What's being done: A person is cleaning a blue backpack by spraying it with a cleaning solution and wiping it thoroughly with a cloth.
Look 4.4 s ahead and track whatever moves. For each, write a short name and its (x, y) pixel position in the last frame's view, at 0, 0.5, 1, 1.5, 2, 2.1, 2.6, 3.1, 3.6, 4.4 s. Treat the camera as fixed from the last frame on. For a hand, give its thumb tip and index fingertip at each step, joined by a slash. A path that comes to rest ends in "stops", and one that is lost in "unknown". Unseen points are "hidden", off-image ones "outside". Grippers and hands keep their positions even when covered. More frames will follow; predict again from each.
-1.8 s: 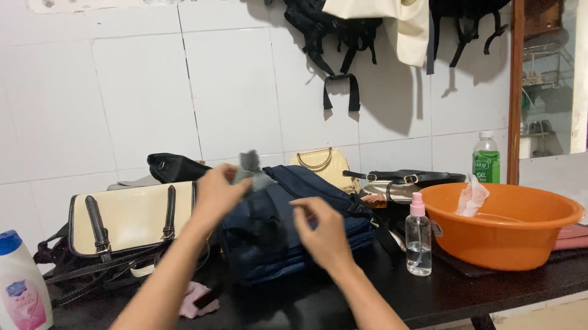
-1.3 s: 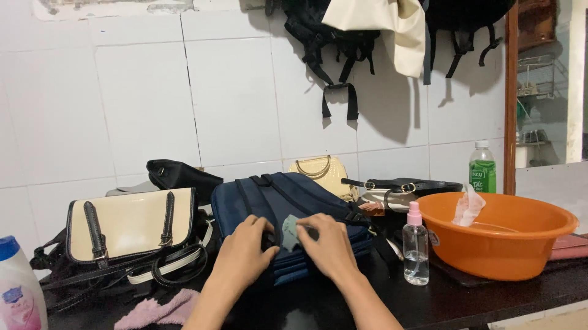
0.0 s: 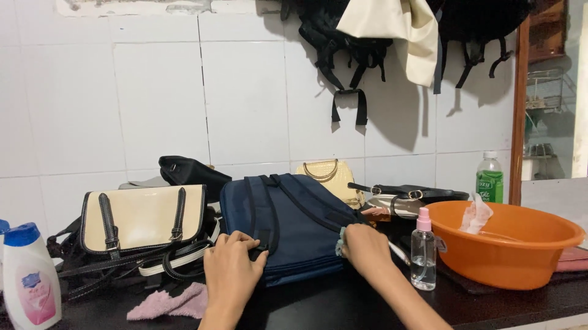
small green cloth: (342, 243) (306, 253) (283, 263) (352, 246) (353, 246) (353, 246) (350, 246) (290, 261) (312, 258) (277, 253)
left hand: (265, 253)/(255, 244) (265, 254)/(256, 243) (263, 254)/(256, 242) (267, 251)/(261, 241) (284, 267)/(275, 257) (285, 266)/(275, 256) (285, 263)/(276, 256) (273, 265)/(275, 265) (281, 259)/(274, 262) (282, 271)/(276, 271)
right hand: (348, 247)/(354, 248) (319, 261)/(315, 260) (288, 271)/(286, 263) (375, 256)/(368, 259) (373, 260)/(361, 250) (374, 259)/(361, 251) (373, 261)/(364, 258) (299, 263)/(302, 265) (326, 262)/(321, 259) (296, 255)/(295, 259)

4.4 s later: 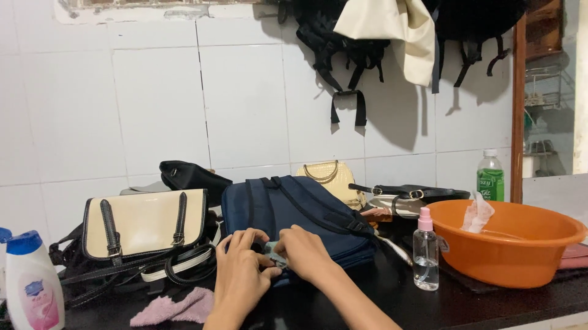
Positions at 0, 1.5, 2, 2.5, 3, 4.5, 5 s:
small green cloth: (275, 254) (326, 244) (319, 238) (314, 234) stops
left hand: (279, 272)/(274, 272) (285, 270)/(265, 269) (284, 270)/(263, 270) (282, 269)/(261, 271) (281, 269)/(261, 269) (230, 209)/(233, 206) (237, 225)/(229, 227)
right hand: (293, 256)/(292, 260) (353, 252)/(339, 245) (345, 245)/(335, 248) (339, 246)/(326, 247) (324, 239)/(320, 235) stops

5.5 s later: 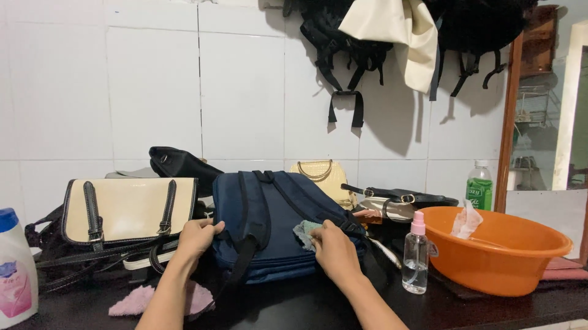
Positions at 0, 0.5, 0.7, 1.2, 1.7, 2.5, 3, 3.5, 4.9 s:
navy blue backpack: (282, 225) (272, 204) (274, 182) (275, 178) (288, 184) (297, 164) (287, 168) (292, 166) (278, 148)
small green cloth: (306, 234) (294, 236) (293, 241) (295, 236) (309, 215) (292, 206) (324, 125) (285, 76) (290, 236)
left hand: (223, 224)/(220, 222) (210, 209)/(205, 195) (202, 206)/(204, 189) (199, 214)/(200, 196) (220, 221)/(194, 176) (258, 67)/(257, 50) (253, 55)/(253, 52) (245, 55)/(248, 51) (232, 218)/(223, 180)
right hand: (313, 239)/(311, 236) (299, 242)/(296, 236) (296, 246)/(293, 238) (305, 247)/(300, 236) (323, 217)/(322, 208) (301, 214)/(299, 210) (330, 139)/(334, 130) (294, 102)/(294, 80) (306, 242)/(294, 241)

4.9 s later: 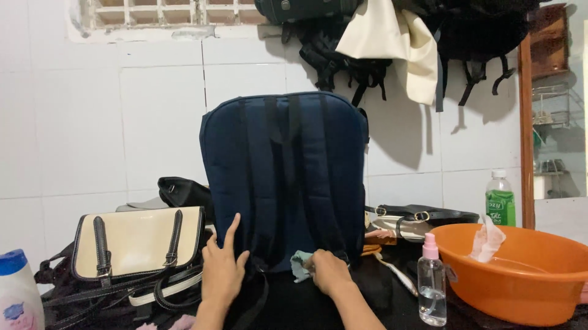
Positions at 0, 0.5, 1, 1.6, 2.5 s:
navy blue backpack: (285, 183) (297, 185) (283, 190) (282, 191) (289, 195)
small green cloth: (300, 266) (303, 268) (317, 291) stops
left hand: (246, 252)/(236, 216) (240, 234)/(243, 210) (236, 238)/(238, 213) (251, 255)/(238, 213) (255, 245)/(245, 210)
right hand: (318, 271)/(306, 270) (315, 274)/(307, 268) (382, 283)/(364, 258) (413, 276)/(433, 229) (405, 277)/(421, 227)

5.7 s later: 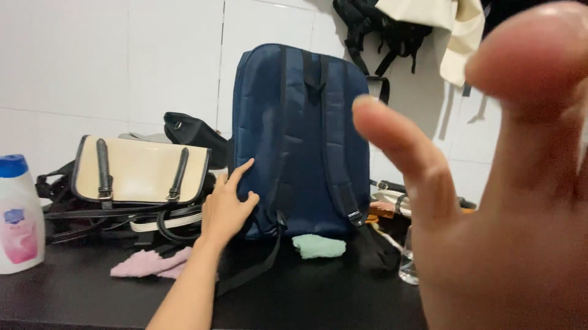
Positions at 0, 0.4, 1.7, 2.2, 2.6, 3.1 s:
navy blue backpack: (301, 145) (300, 142) (299, 152) (298, 158) stops
clear spray bottle with pink cap: (409, 257) (409, 257) (403, 251) (385, 235) (366, 142) (362, 113)

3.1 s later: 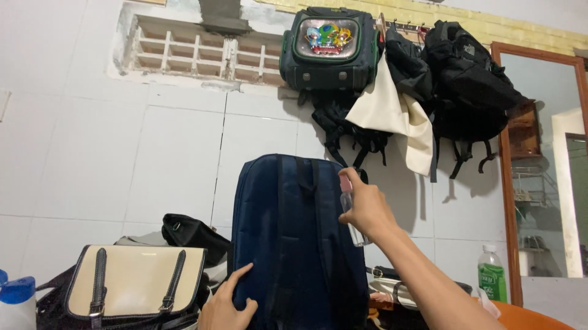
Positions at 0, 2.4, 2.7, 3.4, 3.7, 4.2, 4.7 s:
clear spray bottle with pink cap: (353, 211) (319, 176) (340, 184) (405, 327) outside (408, 329) (408, 329)
right hand: (347, 220)/(340, 178) (316, 185)/(312, 139) (334, 189)/(337, 152) (386, 320)/(403, 298) (401, 321)/(405, 294) outside outside

